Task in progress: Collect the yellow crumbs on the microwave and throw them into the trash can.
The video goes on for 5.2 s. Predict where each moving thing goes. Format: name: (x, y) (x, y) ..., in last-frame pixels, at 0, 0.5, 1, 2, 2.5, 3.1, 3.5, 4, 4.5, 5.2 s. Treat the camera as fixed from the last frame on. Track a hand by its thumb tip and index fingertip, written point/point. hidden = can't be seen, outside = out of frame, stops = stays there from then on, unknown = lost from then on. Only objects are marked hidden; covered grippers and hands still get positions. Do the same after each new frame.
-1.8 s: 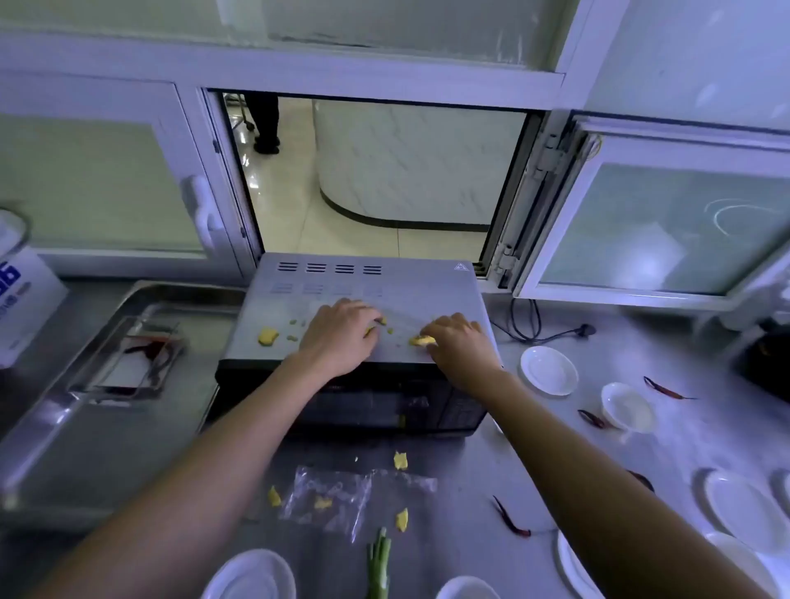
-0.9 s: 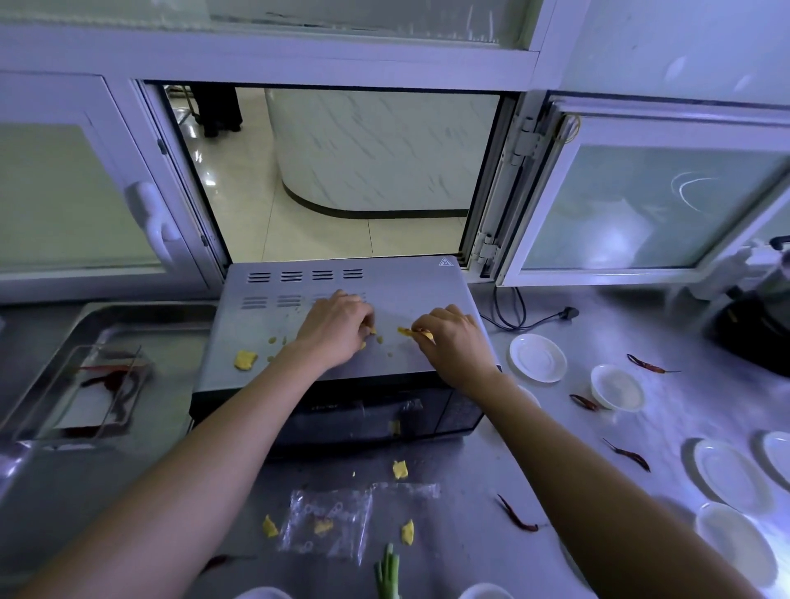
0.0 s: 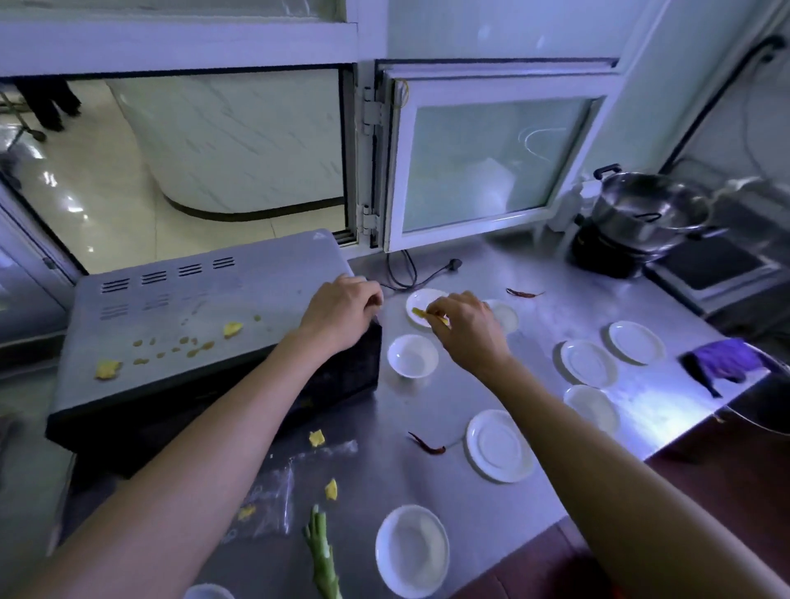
yellow crumb: (426, 314) (674, 416) outside outside outside outside hidden hidden hidden hidden
yellow crumb: hidden hidden hidden hidden (770, 579) (722, 587) hidden hidden hidden hidden
left hand: (375, 302)/(376, 302) (606, 388)/(605, 388) outside outside (771, 580)/(773, 579) (722, 585)/(724, 586) (723, 591)/(728, 592) (722, 592)/(721, 591) (778, 591)/(766, 581) outside
right hand: (433, 315)/(436, 318) (684, 420)/(679, 424) outside outside outside outside outside outside outside outside

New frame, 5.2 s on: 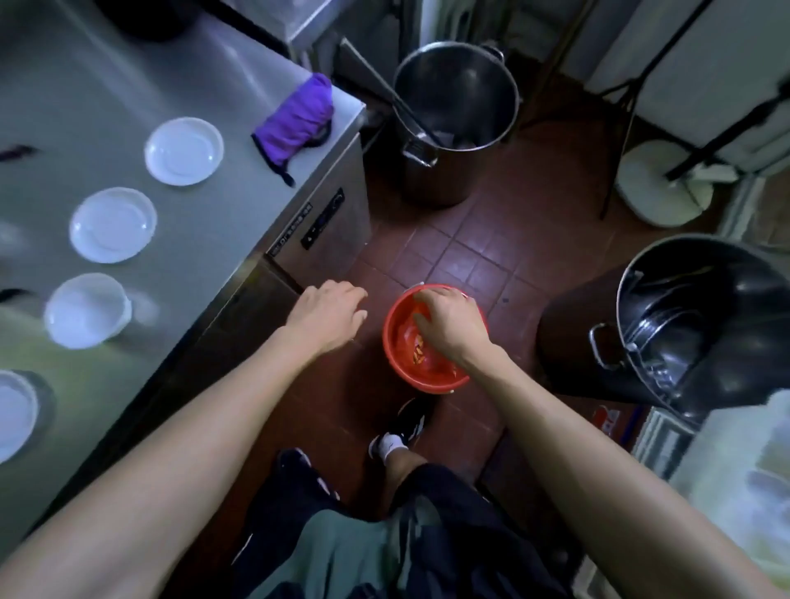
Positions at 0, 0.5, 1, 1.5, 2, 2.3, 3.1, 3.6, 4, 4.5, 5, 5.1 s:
left hand: (365, 308)/(363, 290) (174, 346)/(176, 326) outside outside outside outside outside outside outside outside outside outside
right hand: (420, 314)/(415, 303) (255, 322)/(251, 307) outside outside outside outside outside outside outside outside outside outside

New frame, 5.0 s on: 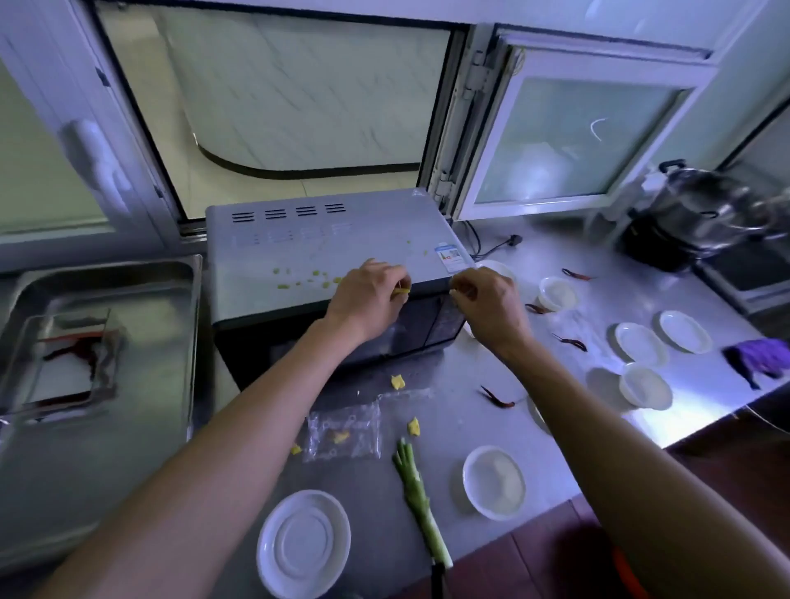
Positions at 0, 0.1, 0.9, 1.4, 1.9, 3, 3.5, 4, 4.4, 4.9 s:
yellow crumb: (401, 290) (431, 299) outside outside outside outside outside (758, 550) (727, 556) hidden
yellow crumb: (454, 291) (485, 302) hidden hidden hidden hidden hidden (757, 594) (729, 588) hidden
left hand: (404, 292)/(403, 287) (434, 301)/(433, 296) outside outside outside outside outside (767, 552)/(770, 552) (735, 558)/(737, 559) (725, 563)/(728, 565)
right hand: (458, 295)/(454, 291) (487, 305)/(481, 302) outside outside outside outside outside (765, 598)/(761, 593) (737, 592)/(734, 586) (714, 586)/(710, 581)

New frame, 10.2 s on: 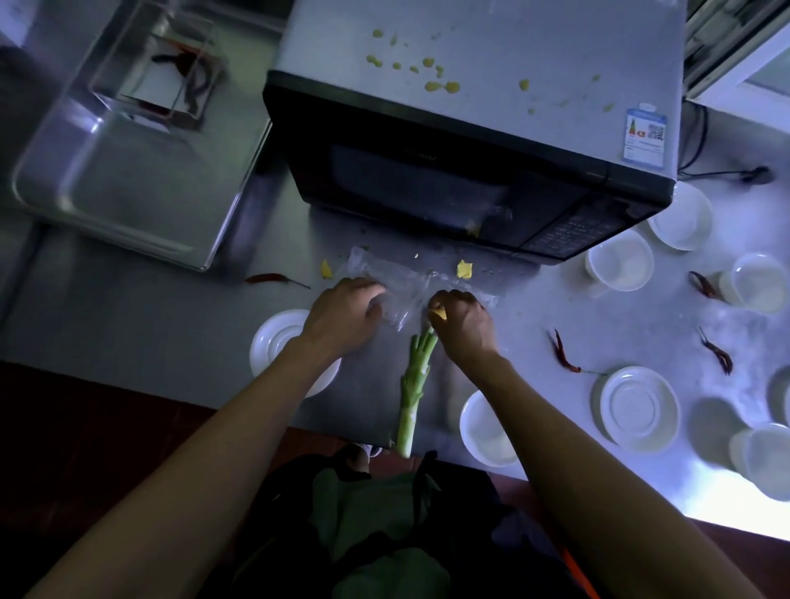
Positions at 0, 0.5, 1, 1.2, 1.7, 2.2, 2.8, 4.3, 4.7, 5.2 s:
yellow crumb: (439, 312) (375, 293) (378, 286) (376, 286) (378, 297) (398, 301) (563, 416) outside hidden hidden
yellow crumb: (326, 268) (324, 271) (328, 276) (327, 275) (327, 280) (343, 268) (507, 366) outside outside outside
left hand: (375, 303)/(383, 289) (309, 277)/(320, 272) (318, 274)/(323, 264) (320, 272)/(322, 266) (318, 275)/(317, 274) (333, 271)/(336, 266) (512, 374)/(517, 372) outside outside outside
right hand: (436, 314)/(435, 313) (371, 294)/(367, 288) (372, 284)/(368, 279) (370, 284)/(367, 279) (372, 295)/(370, 289) (389, 302)/(386, 296) (552, 415)/(555, 410) outside outside outside

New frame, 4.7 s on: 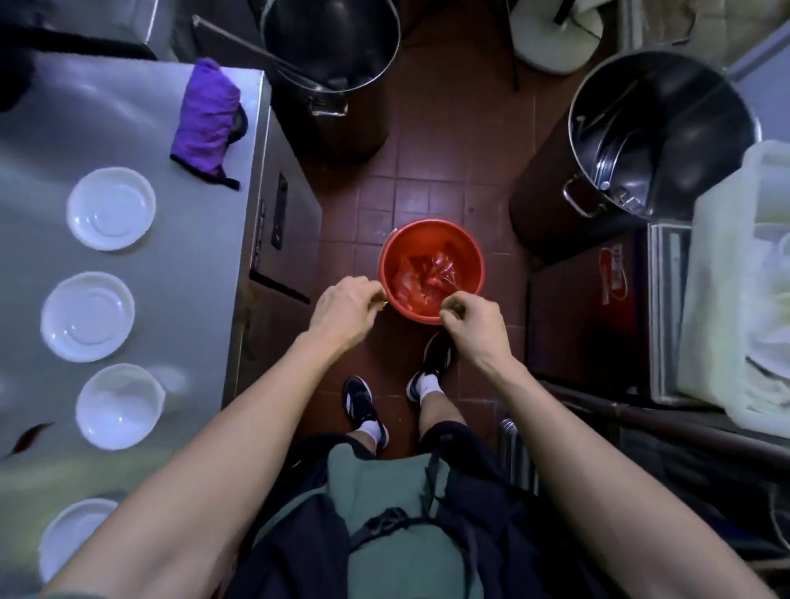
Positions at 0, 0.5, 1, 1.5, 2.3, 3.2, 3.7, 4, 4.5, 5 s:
yellow crumb: (383, 303) (416, 272) (441, 249) (428, 260) hidden hidden hidden hidden hidden hidden
left hand: (379, 304)/(383, 299) (460, 255)/(461, 252) (441, 247)/(442, 246) (425, 258)/(428, 259) (424, 266)/(427, 264) (425, 260)/(424, 252) (418, 225)/(406, 215) (370, 239)/(353, 222) (258, 406)/(241, 385) outside
right hand: (446, 314)/(442, 312) (501, 271)/(496, 269) (485, 269)/(482, 268) (449, 281)/(446, 279) (441, 291)/(438, 289) (451, 265)/(449, 256) (454, 229)/(448, 214) (416, 235)/(400, 213) (300, 375)/(282, 350) outside

